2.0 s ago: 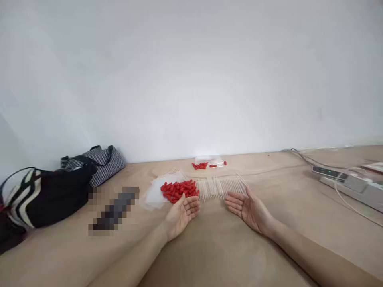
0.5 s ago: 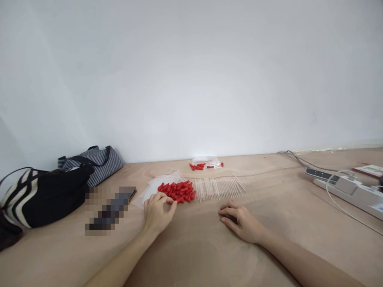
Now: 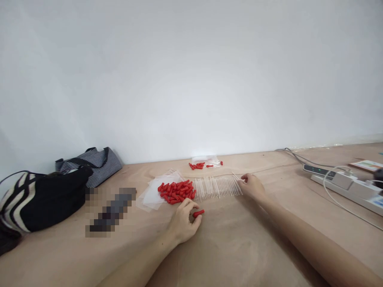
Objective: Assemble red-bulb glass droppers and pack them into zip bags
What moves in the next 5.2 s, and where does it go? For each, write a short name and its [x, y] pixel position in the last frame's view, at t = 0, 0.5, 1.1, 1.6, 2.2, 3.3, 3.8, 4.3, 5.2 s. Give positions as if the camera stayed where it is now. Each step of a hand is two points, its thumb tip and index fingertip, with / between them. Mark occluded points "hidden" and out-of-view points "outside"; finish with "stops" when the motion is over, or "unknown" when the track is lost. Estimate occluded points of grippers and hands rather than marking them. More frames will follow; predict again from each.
red rubber bulb: [199, 213] [201, 211] [200, 206] [198, 206] [198, 210] [202, 216] [202, 215] [202, 215] [238, 178]
clear glass dropper tube: [239, 180] [239, 179] [218, 198] [213, 207] [212, 209] [213, 217] [214, 214] [214, 215] [243, 186]
left hand: [198, 215]/[199, 213] [202, 213]/[203, 213] [203, 210]/[204, 207] [201, 209]/[203, 207] [202, 210]/[205, 212] [207, 218]/[207, 222] [211, 220]/[210, 213] [208, 216]/[207, 220] [193, 198]/[192, 196]
right hand: [240, 182]/[241, 181] [239, 180]/[242, 183] [226, 203]/[219, 199] [221, 209]/[213, 210] [218, 211]/[214, 214] [217, 214]/[221, 226] [217, 210]/[222, 223] [216, 211]/[217, 224] [244, 184]/[243, 185]

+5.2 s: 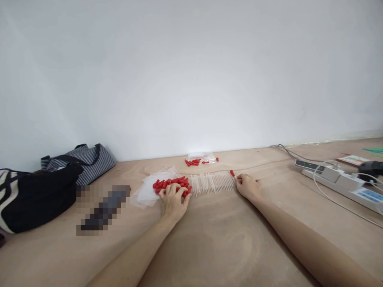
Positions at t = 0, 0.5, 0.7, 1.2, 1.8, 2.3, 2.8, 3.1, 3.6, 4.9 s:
red rubber bulb: hidden [189, 189] [194, 191] [197, 209] stops
clear glass dropper tube: hidden hidden [230, 179] [220, 187] [213, 206] [210, 205] stops
left hand: [188, 194]/[187, 192] [188, 190]/[187, 192] [191, 195]/[190, 195] [198, 215]/[201, 207] [200, 210]/[204, 210] [199, 208]/[201, 208] [201, 207]/[203, 208] [201, 209]/[203, 210] stops
right hand: [237, 180]/[237, 181] [233, 178]/[234, 182] [233, 178]/[235, 181] [224, 189]/[226, 193] [213, 210]/[212, 205] [214, 206]/[214, 210] [212, 207]/[213, 212] [213, 208]/[212, 212] [213, 208]/[211, 214] [215, 206]/[213, 211]

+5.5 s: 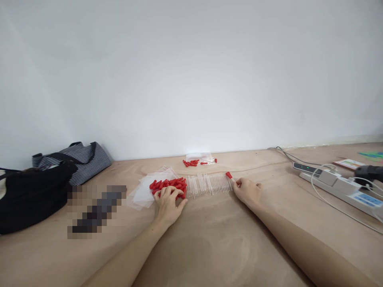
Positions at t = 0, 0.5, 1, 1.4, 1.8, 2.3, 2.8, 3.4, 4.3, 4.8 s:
red rubber bulb: hidden hidden hidden [184, 193] [194, 216] [200, 212] [196, 205] [195, 209] [195, 205] [195, 208]
clear glass dropper tube: hidden hidden hidden [229, 182] [216, 206] [214, 207] [211, 207] [208, 210] [208, 205] [207, 209]
left hand: [185, 199]/[183, 196] [182, 196]/[179, 191] [175, 189]/[175, 188] [183, 196]/[185, 197] [200, 220]/[194, 219] [198, 214]/[204, 211] [195, 207]/[201, 205] [198, 210]/[198, 212] [198, 206]/[200, 206] [200, 208]/[200, 210]
right hand: [235, 182]/[236, 188] [230, 183]/[232, 187] [230, 183]/[232, 189] [230, 182]/[232, 189] [231, 203]/[232, 207] [216, 210]/[214, 208] [217, 207]/[216, 211] [213, 210]/[211, 214] [213, 207]/[207, 207] [212, 210]/[205, 210]

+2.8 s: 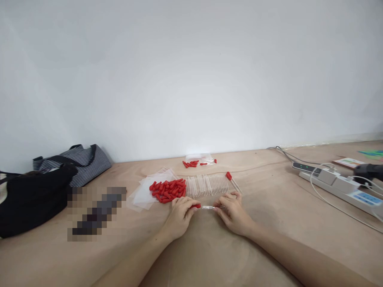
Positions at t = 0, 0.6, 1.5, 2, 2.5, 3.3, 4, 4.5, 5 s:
red rubber bulb: [196, 206] [195, 210] [196, 205] [195, 209] [197, 212] [199, 210] [198, 210] [221, 175] [226, 176]
clear glass dropper tube: [211, 207] [208, 210] [208, 205] [207, 209] [208, 212] [210, 211] [210, 210] [230, 182] [231, 183]
left hand: [195, 208]/[201, 206] [198, 211]/[198, 213] [198, 207]/[200, 207] [200, 209]/[200, 211] [203, 213]/[202, 215] [204, 214]/[203, 211] [202, 211]/[201, 213] [191, 202]/[188, 190] [183, 199]/[183, 198]
right hand: [217, 208]/[216, 211] [213, 211]/[211, 215] [213, 208]/[207, 208] [212, 211]/[205, 210] [214, 211]/[210, 217] [212, 207]/[214, 218] [214, 210]/[213, 213] [231, 185]/[229, 188] [231, 183]/[229, 182]

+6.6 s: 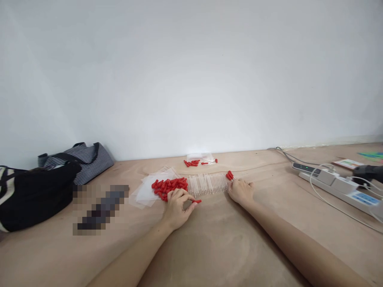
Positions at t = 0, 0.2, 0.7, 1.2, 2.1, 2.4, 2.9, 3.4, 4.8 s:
red rubber bulb: [197, 202] [198, 203] [198, 203] [197, 205] [196, 213] [194, 208] [194, 206] [194, 207] [197, 212]
clear glass dropper tube: hidden hidden [228, 182] [229, 184] [212, 209] [209, 207] [208, 207] [208, 208] [209, 212]
left hand: [195, 203]/[195, 203] [196, 204]/[195, 204] [196, 206]/[196, 206] [194, 207]/[195, 207] [198, 213]/[201, 213] [196, 210]/[198, 210] [196, 208]/[197, 207] [197, 208]/[198, 208] [201, 214]/[202, 213]
right hand: [231, 184]/[234, 187] [230, 185]/[233, 188] [229, 186]/[232, 192] [231, 185]/[231, 189] [217, 208]/[216, 210] [216, 207]/[216, 211] [216, 208]/[216, 213] [214, 211]/[213, 214] [213, 213]/[213, 216]

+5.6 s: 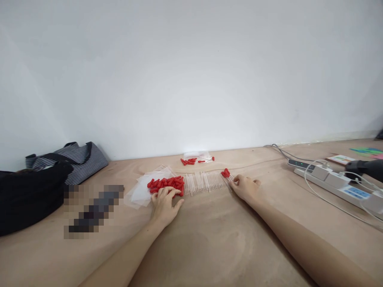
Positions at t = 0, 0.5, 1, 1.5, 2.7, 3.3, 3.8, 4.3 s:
red rubber bulb: hidden hidden hidden hidden [184, 201] [193, 203] stops
clear glass dropper tube: hidden [224, 182] [216, 188] [211, 201] [212, 203] [213, 196] [212, 199] [208, 203]
left hand: [181, 200]/[181, 194] [177, 192]/[175, 188] [178, 187]/[178, 187] [177, 186]/[176, 185] [182, 196]/[183, 197] [190, 206]/[190, 206] [196, 205]/[197, 206] [198, 204]/[198, 205]
right hand: [231, 181]/[234, 183] [227, 183]/[230, 187] [223, 190]/[224, 192] [214, 205]/[211, 200] [215, 202]/[215, 204] [220, 198]/[213, 197] [216, 200]/[213, 202] [213, 205]/[210, 208]

